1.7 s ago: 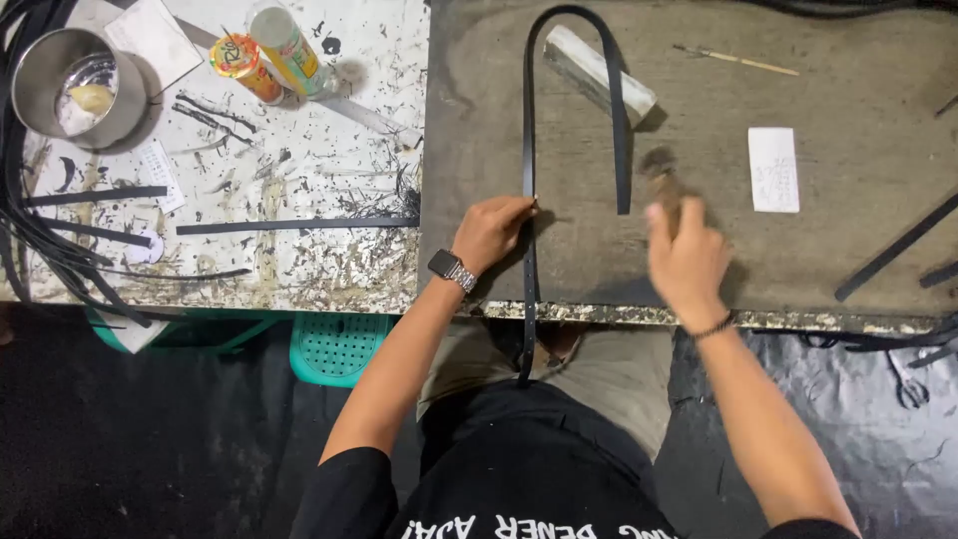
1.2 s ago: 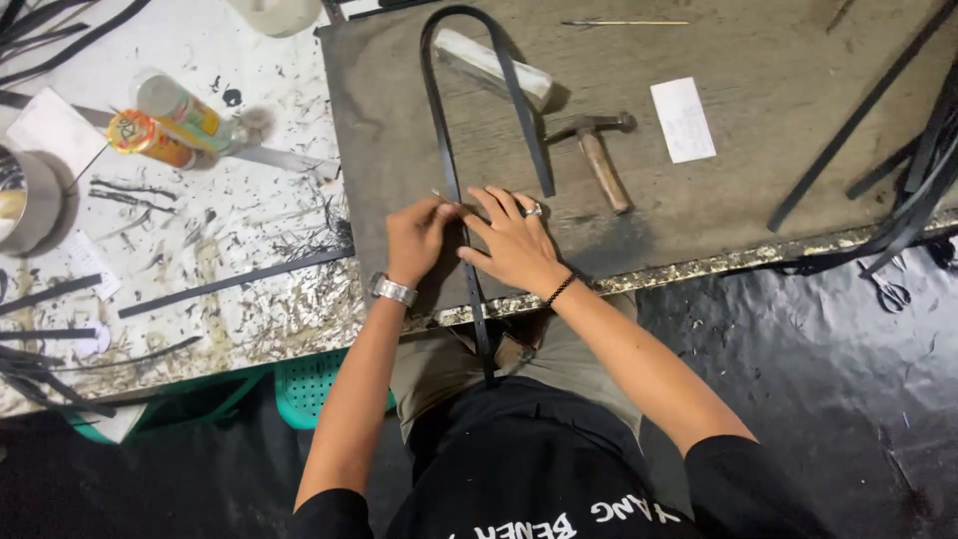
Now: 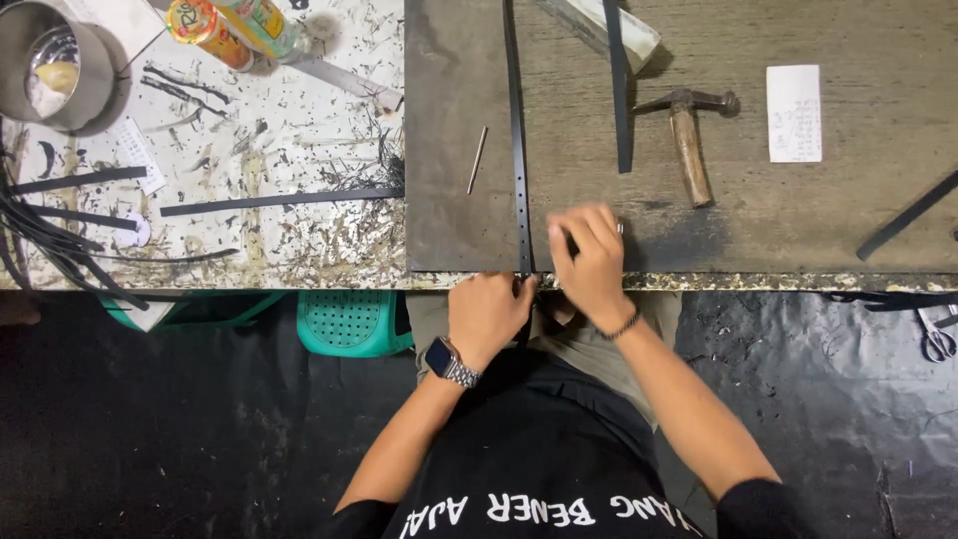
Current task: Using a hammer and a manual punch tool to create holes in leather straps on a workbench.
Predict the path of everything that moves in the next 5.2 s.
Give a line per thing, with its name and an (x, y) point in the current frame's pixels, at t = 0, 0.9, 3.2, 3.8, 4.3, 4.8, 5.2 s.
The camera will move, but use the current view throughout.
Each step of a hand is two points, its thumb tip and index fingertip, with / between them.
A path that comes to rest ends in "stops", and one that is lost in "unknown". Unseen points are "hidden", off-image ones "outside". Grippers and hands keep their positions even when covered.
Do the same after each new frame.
black leather strap: (515, 82) (572, 101) hidden hidden hidden hidden hidden
black leather strap: (913, 211) (913, 211) (913, 211) outside (789, 170) (794, 173) (788, 223)
left hand: (533, 284)/(513, 303) (529, 320)/(546, 306) outside (572, 186)/(579, 181) (647, 275)/(657, 278) (556, 279)/(569, 277) (515, 262)/(542, 250)
right hand: (551, 223)/(545, 224) (575, 249)/(533, 257) outside (905, 211)/(905, 232) (687, 268)/(686, 273) (635, 268)/(652, 249) (612, 265)/(611, 287)

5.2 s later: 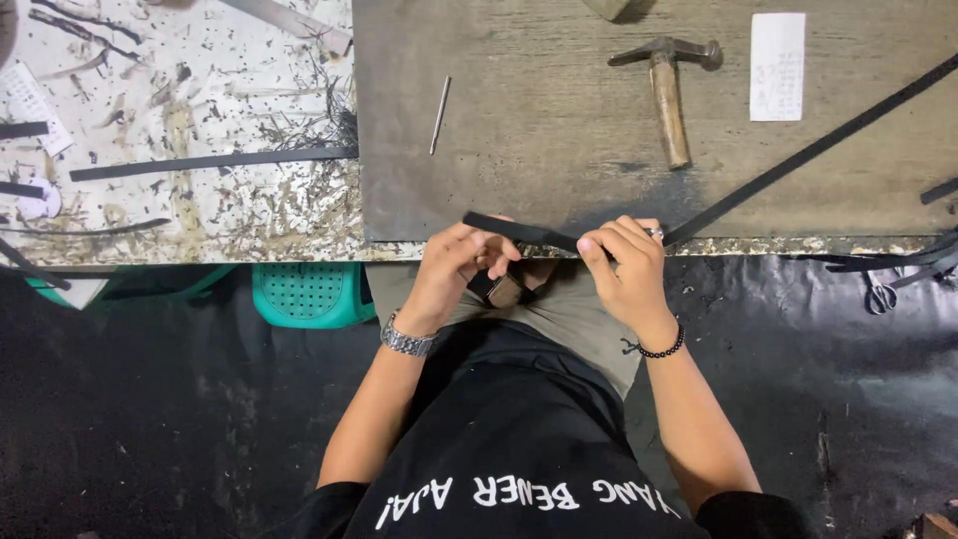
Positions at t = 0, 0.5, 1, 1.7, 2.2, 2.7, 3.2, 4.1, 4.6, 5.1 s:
black leather strap: (756, 184) (739, 207) (713, 214) (679, 219) (643, 212) (630, 226) (606, 369) (532, 305) (510, 292) (511, 284)
left hand: (480, 232)/(509, 218) (467, 225)/(491, 219) (434, 215)/(450, 204) (336, 217)/(335, 205) (336, 218)/(337, 211) (342, 217)/(345, 213) (369, 140)/(360, 130) (482, 211)/(486, 198) (501, 224)/(502, 199) (500, 225)/(501, 199)
right hand: (582, 234)/(582, 256) (573, 239)/(571, 233) (580, 237)/(592, 214) (639, 215)/(648, 205) (658, 206)/(670, 214) (662, 221)/(672, 229) (606, 362)/(617, 384) (550, 334)/(545, 326) (516, 317)/(516, 311) (646, 373)/(653, 375)

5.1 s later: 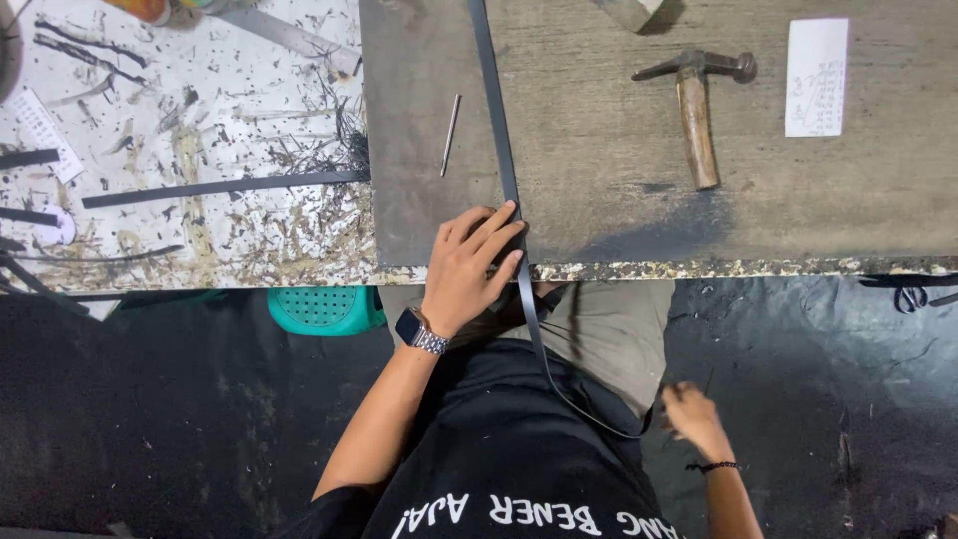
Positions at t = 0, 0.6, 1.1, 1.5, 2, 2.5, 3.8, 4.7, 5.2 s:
black leather strap: (531, 314) (539, 363) (590, 275) (659, 113) (551, 81) (520, 116) (498, 127) (507, 113) (507, 106)
left hand: (520, 251)/(521, 225) (518, 252)/(521, 225) (562, 235)/(561, 231) (621, 137)/(626, 128) (542, 33)/(554, 43) (518, 261)/(519, 243) (508, 264)/(501, 251) (503, 272)/(500, 251) (484, 258)/(482, 247)
right hand: (668, 389)/(674, 389) (759, 379)/(751, 369) unknown

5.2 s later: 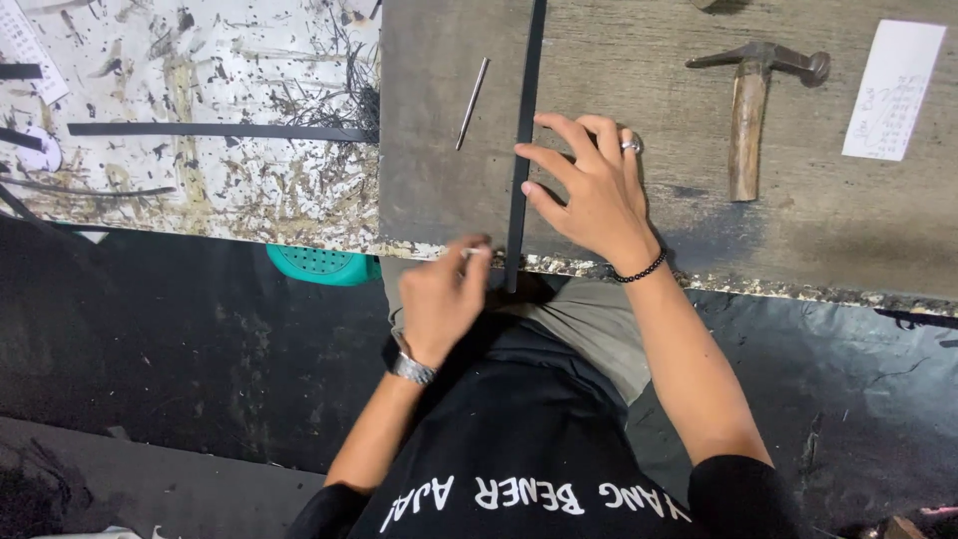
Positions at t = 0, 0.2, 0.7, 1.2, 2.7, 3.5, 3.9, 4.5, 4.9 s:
thin metal hole punch: (472, 103) (472, 103) (463, 91) (461, 152) (292, 181) (242, 238) (270, 224) (269, 245) (254, 249)
black leather strap: (530, 93) (529, 95) (527, 92) (562, 61) (609, 86) stops
white paper note: (892, 90) (892, 90) (892, 90) (892, 90) (587, 179) (490, 86) (587, 135) (605, 142) (623, 146)
left hand: (484, 250)/(484, 236) (470, 148)/(453, 132) (442, 108)/(446, 115) (459, 167)/(455, 185) (305, 182)/(285, 161) (240, 250)/(219, 231) (266, 247)/(252, 223) (251, 255)/(243, 232) (237, 259)/(227, 237)
right hand: (528, 178)/(516, 152) (522, 184)/(515, 152) (517, 199)/(523, 152) (616, 137)/(604, 104) (546, 245)/(557, 213) (467, 163)/(472, 135) (566, 197)/(570, 173) (590, 203)/(592, 168) (625, 202)/(633, 161)

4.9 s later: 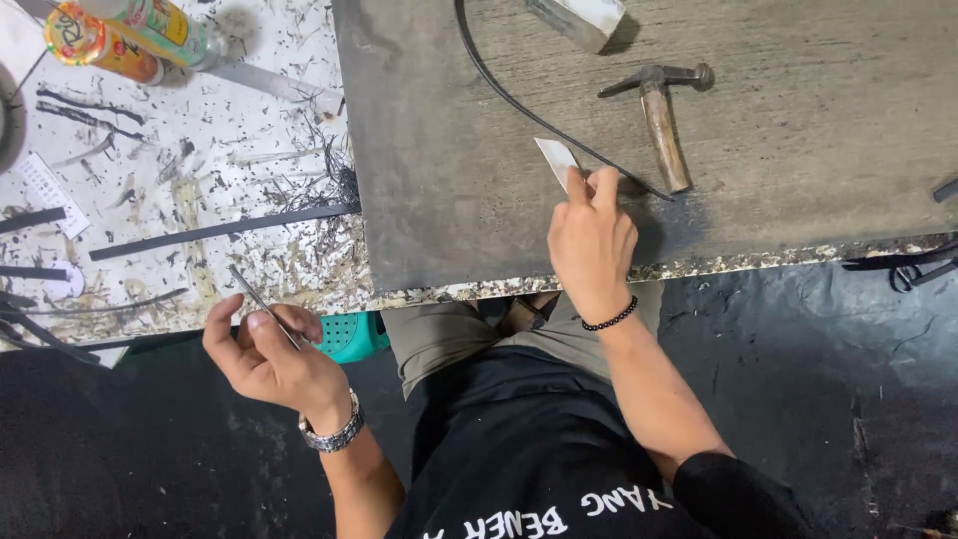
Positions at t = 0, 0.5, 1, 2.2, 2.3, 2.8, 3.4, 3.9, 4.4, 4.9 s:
thin metal hole punch: (265, 305) (282, 280) (278, 276) (413, 241) (423, 243) (445, 247) (460, 231) (450, 197) (405, 212) (427, 211)
black leather strap: (536, 117) (536, 117) (536, 117) (469, 137) (464, 147) (459, 142) (445, 146) stops
white paper note: (560, 162) (489, 149) (370, 214) (740, 129) stops
left hand: (251, 316)/(240, 300) (276, 295)/(264, 279) (276, 292)/(261, 278) (415, 254)/(421, 242) (428, 254)/(432, 244) (459, 254)/(463, 248) (466, 241)/(460, 226) (454, 200)/(456, 185) (395, 208)/(415, 204) (416, 201)/(429, 191)
right hand: (575, 208)/(572, 173) (495, 216)/(488, 198) (412, 270)/(403, 255) (506, 254)/(507, 236) (480, 270)/(479, 257) (496, 260)/(496, 239) (486, 272)/(485, 239) (479, 266)/(475, 211) (473, 275)/(467, 215) (465, 259)/(463, 201)

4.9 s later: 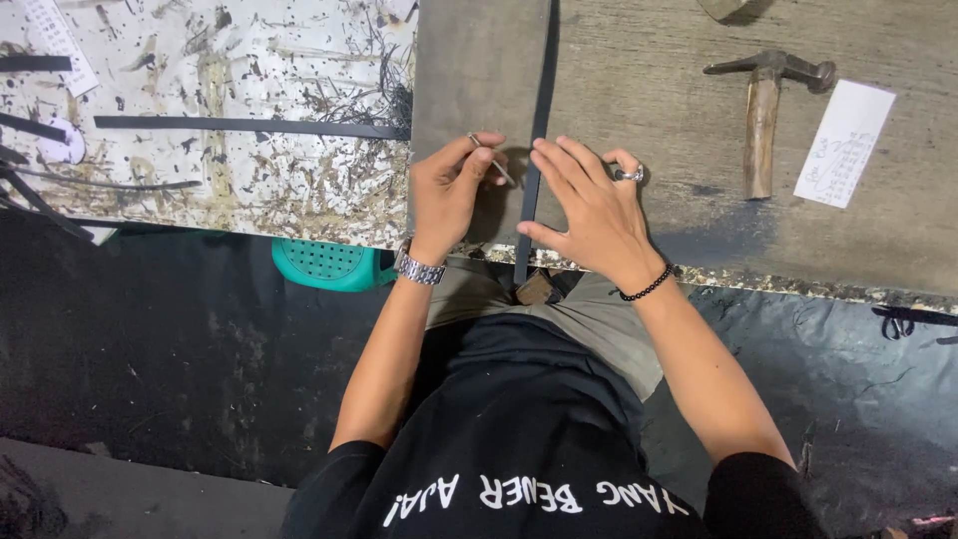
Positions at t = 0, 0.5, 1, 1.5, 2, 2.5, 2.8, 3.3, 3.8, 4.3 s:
wooden-handled hammer: (762, 117) (762, 117) (762, 117) (762, 117) (762, 117) (766, 119) (724, 182) (623, 216) (714, 151) (714, 151)
thin metal hole punch: (493, 160) (508, 158) (510, 158) (512, 160) (521, 169) (538, 184) (539, 181) (537, 182) (541, 189) (500, 150)
left hand: (484, 147)/(499, 139) (505, 140)/(517, 145) (509, 149)/(513, 148) (512, 154)/(514, 153) (526, 176)/(529, 172) (529, 183)/(537, 192) (525, 181)/(545, 179) (523, 178)/(542, 179) (543, 192)/(543, 189) (495, 135)/(502, 145)
right hand: (517, 221)/(532, 158) (520, 224)/(535, 151) (523, 225)/(535, 148) (523, 224)/(535, 149) (523, 223)/(536, 150) (740, 142)/(788, 125) (697, 209)/(682, 238) (620, 243)/(631, 271) (577, 176)/(595, 124) (518, 226)/(529, 151)

